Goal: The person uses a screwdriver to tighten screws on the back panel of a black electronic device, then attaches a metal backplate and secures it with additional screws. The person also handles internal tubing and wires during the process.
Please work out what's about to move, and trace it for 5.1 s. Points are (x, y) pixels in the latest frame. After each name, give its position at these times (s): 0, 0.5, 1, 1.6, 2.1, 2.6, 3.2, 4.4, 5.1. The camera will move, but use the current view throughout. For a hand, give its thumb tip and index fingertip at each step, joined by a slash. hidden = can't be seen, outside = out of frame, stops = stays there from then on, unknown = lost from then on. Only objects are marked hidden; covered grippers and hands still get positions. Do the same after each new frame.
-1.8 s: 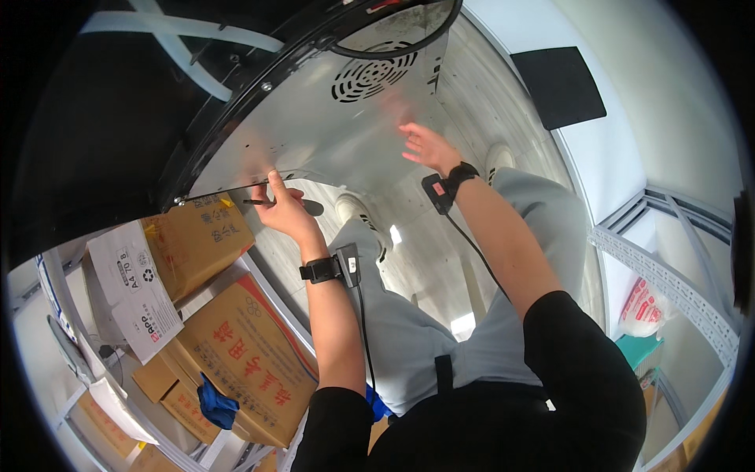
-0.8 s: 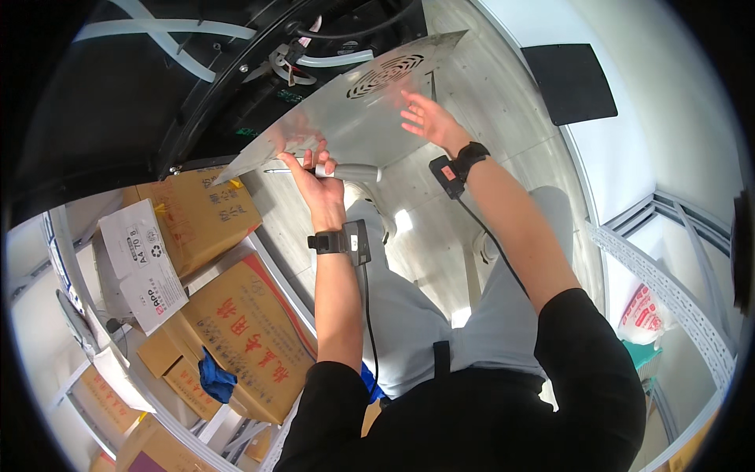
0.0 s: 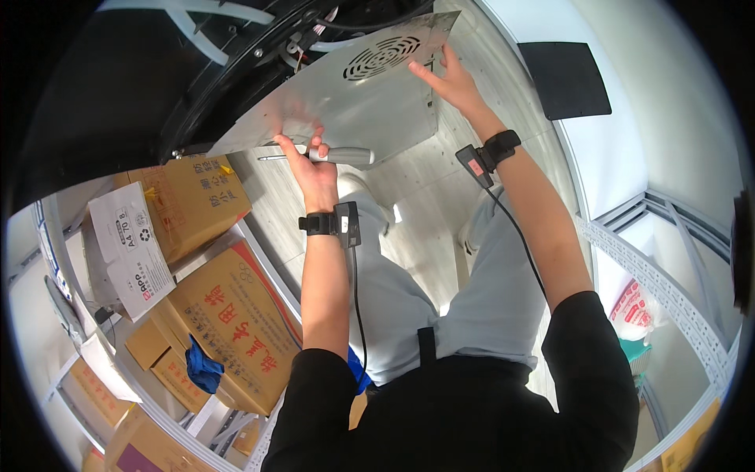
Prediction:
silver vented metal backplate: (354, 100) (371, 113) (375, 115) (373, 116) (368, 116) (356, 112) (357, 112) (353, 110) (348, 110)
gray-handled screwdriver: (321, 155) (321, 167) (322, 164) (321, 167) (318, 168) (322, 162) (303, 171) (239, 135) (254, 130)
left hand: (273, 139)/(286, 123) (269, 150)/(281, 135) (268, 148)/(279, 132) (267, 152)/(280, 137) (267, 151)/(280, 134) (277, 143)/(288, 130) (285, 141)/(282, 143) (271, 123)/(238, 136) (263, 112)/(234, 124)
right hand: (410, 71)/(440, 45) (404, 79)/(415, 36) (405, 72)/(416, 28) (406, 72)/(416, 28) (405, 72)/(415, 27) (410, 71)/(419, 40) (414, 69)/(434, 38) (413, 55)/(433, 32) (416, 58)/(440, 24)

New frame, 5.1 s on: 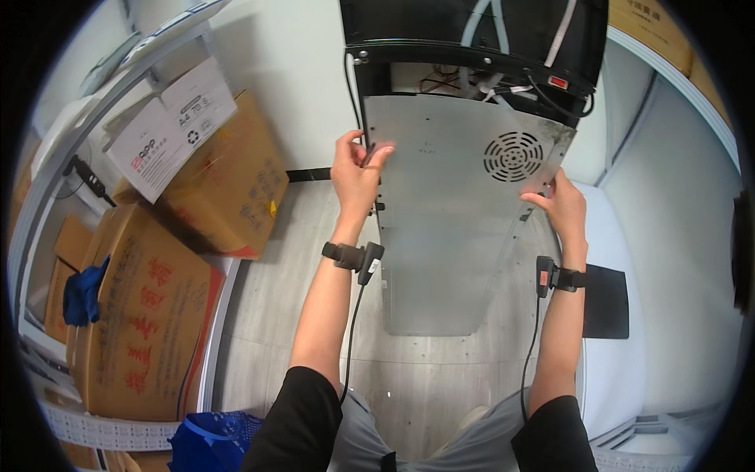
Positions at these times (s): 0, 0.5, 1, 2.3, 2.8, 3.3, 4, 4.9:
silver vented metal backplate: (448, 206) (456, 208) (457, 209) (463, 213) (456, 213) (453, 209) stops
gray-handled screwdriver: (368, 157) (359, 164) (355, 163) (359, 162) (357, 162) (351, 172) (354, 166) (352, 163)
left hand: (389, 149)/(361, 136) (382, 149)/(351, 134) (380, 149)/(350, 135) (381, 148)/(346, 138) (384, 151)/(367, 154) (376, 146)/(370, 155) (379, 132)/(363, 140) (379, 129)/(360, 139)
right hand: (523, 197)/(549, 181) (521, 190)/(549, 184) (544, 162)/(551, 166) (553, 158)/(549, 159) (558, 157)/(556, 161) (561, 154)/(560, 159) (563, 145)/(560, 145) (565, 143)/(565, 150)

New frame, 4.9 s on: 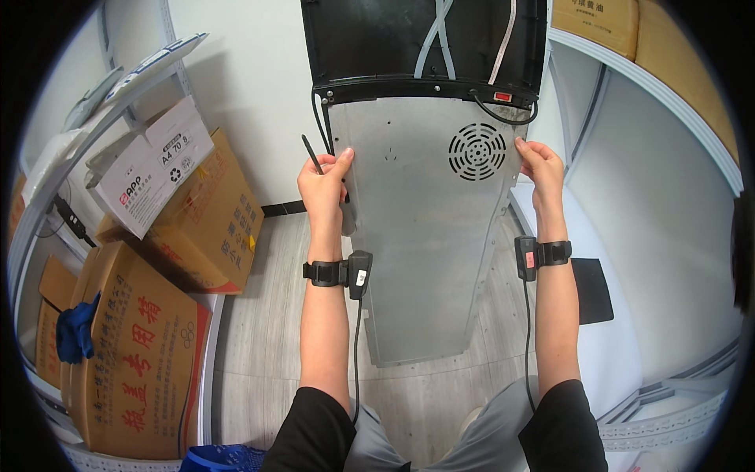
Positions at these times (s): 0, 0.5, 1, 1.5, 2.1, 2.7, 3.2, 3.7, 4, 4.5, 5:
gray-handled screwdriver: (329, 184) (326, 185) (329, 185) (325, 161) (328, 156) (326, 158) (327, 157) (329, 158) (329, 158) (334, 155) (332, 150)
left hand: (350, 150)/(334, 161) (347, 150)/(332, 161) (349, 148)/(333, 157) (354, 147)/(334, 169) (357, 144)/(331, 149) (355, 141)/(331, 147) (355, 141)/(332, 148) (358, 141)/(332, 147) stops
right hand: (519, 141)/(520, 147) (517, 140)/(519, 147) (516, 138)/(519, 144) (521, 138)/(520, 143) (523, 138)/(523, 144) (522, 139)/(523, 143) (524, 135)/(531, 142) (523, 135)/(523, 138) (523, 136)/(523, 139) (524, 136)/(525, 138) (438, 192)/(443, 178)

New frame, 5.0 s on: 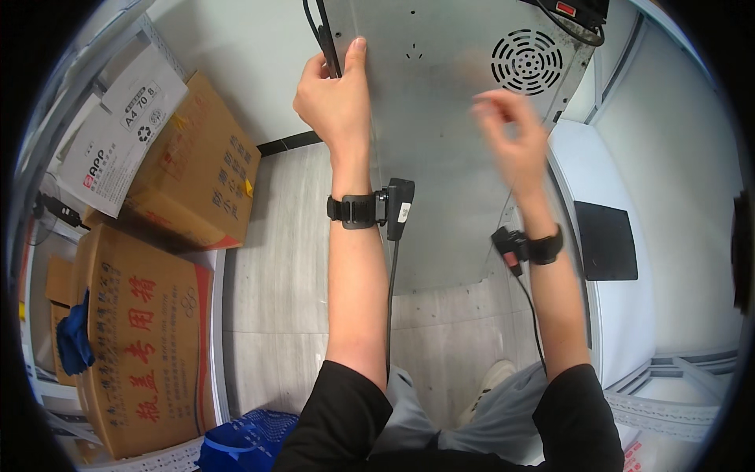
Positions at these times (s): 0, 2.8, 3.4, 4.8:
gray-handled screwdriver: (332, 64) (483, 256) (483, 94) (473, 90)
small screw: hidden (437, 275) (405, 37) (398, 41)
right hand: (479, 115)/(484, 98) (517, 255)/(514, 246) (510, 131)/(493, 117) (498, 126)/(484, 109)

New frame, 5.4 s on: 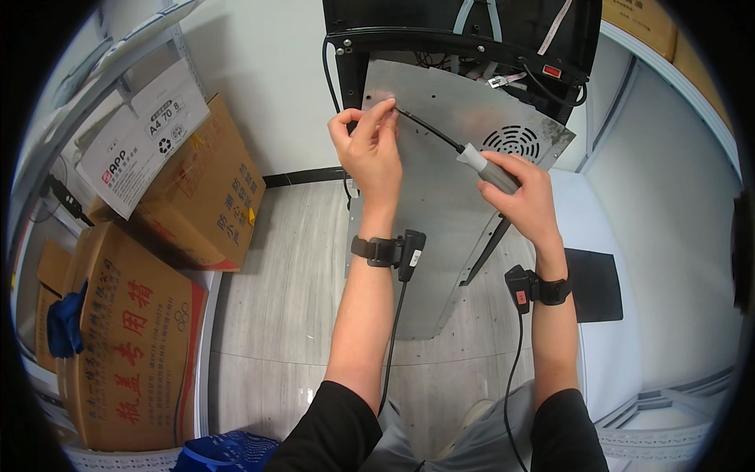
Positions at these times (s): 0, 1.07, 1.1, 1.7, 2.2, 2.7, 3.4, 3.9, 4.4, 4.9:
silver vented metal backplate: (440, 192) (440, 194) (440, 194) (440, 199) (439, 201) (440, 201) (437, 203) (441, 210) (444, 208) (446, 206)
gray-handled screwdriver: (464, 151) (470, 149) (470, 150) (475, 139) (478, 152) (474, 158) (555, 143) (585, 158) (587, 154) (598, 161)
small screw: (395, 109) (397, 114) (397, 114) (402, 116) (404, 128) (405, 132) (549, 108) (615, 109) (619, 111) (646, 140)
left hand: (390, 113)/(392, 103) (392, 116)/(393, 106) (392, 116)/(393, 106) (398, 120)/(396, 106) (401, 130)/(399, 117) (399, 136)/(401, 123) (394, 126)/(366, 109) (396, 122)/(368, 111) (394, 123)/(362, 104) (397, 124)/(331, 109)
right hand: (487, 185)/(486, 159) (499, 182)/(491, 153) (500, 181)/(492, 153) (509, 163)/(500, 137) (510, 178)/(501, 152) (505, 185)/(495, 158) (545, 168)/(544, 145) (561, 149)/(561, 145) (562, 145)/(562, 145) (570, 149)/(568, 148)

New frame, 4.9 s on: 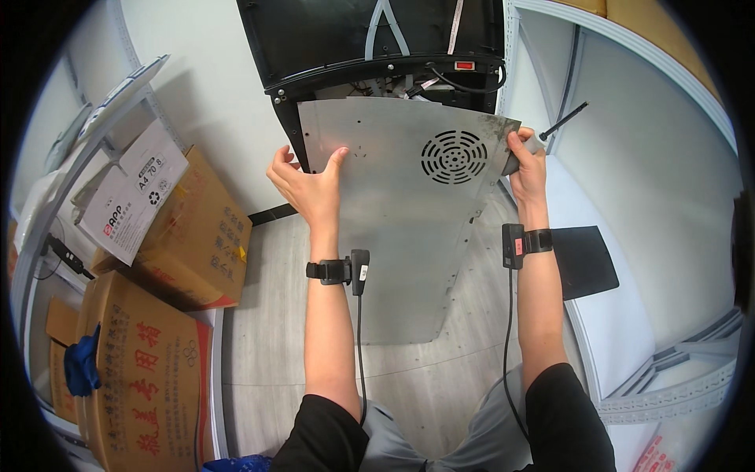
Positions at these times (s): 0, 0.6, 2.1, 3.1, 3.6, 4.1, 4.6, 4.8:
silver vented metal backplate: (401, 212) (398, 215) (406, 232) (398, 224) (402, 222) (401, 220) stops
gray-handled screwdriver: (541, 138) (543, 138) (536, 137) (512, 158) (517, 154) (517, 150) stops
small screw: (585, 104) (590, 101) (570, 90) (528, 104) (534, 98) (532, 94) stops
left hand: (345, 149)/(288, 147) (343, 150)/(297, 168) (333, 167)/(334, 173) (317, 155)/(318, 162) (322, 150)/(307, 161) stops
right hand: (512, 134)/(510, 133) (515, 135)/(517, 135) (511, 131)/(510, 133) (490, 158)/(492, 164) (493, 150)/(494, 158) (494, 148)/(496, 155) (494, 145)/(497, 149) (493, 143)/(496, 146)

